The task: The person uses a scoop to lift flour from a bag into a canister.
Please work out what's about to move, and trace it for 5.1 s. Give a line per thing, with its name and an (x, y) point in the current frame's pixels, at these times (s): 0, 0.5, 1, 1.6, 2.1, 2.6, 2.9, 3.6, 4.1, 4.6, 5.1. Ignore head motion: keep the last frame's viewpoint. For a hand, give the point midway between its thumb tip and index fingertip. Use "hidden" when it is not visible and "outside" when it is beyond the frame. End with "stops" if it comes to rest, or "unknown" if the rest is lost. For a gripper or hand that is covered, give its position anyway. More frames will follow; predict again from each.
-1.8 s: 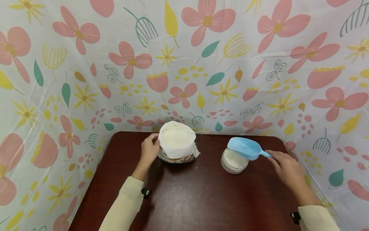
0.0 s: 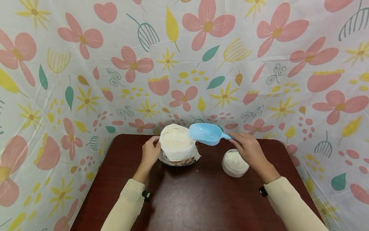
light blue plastic scoop: (208, 134) (198, 133) (196, 131) (196, 131) (194, 132) (192, 135) (191, 136) (188, 137) (189, 135) stops
right hand: (234, 138) (222, 130) (214, 124) (208, 118) (204, 119) (200, 122) (197, 125) (195, 127) (203, 126) (206, 130) (208, 133)

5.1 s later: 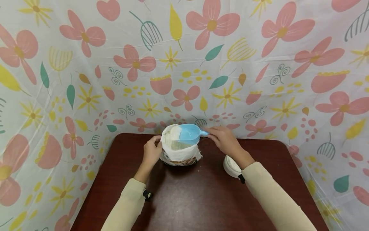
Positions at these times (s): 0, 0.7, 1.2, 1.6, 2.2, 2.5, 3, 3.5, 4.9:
light blue plastic scoop: (189, 133) (197, 133) (214, 134) (229, 140) (245, 150) (249, 155) (248, 156) (247, 155) (249, 151)
right hand: (210, 133) (221, 136) (239, 138) (255, 143) (270, 150) (274, 153) (267, 150) (263, 147) (268, 144)

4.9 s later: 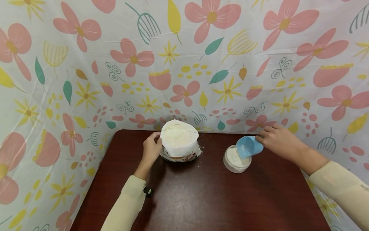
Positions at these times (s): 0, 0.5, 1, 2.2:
light blue plastic scoop: (249, 147) (250, 145) (251, 141) (261, 146)
right hand: (268, 139) (274, 141) (278, 145) (276, 160)

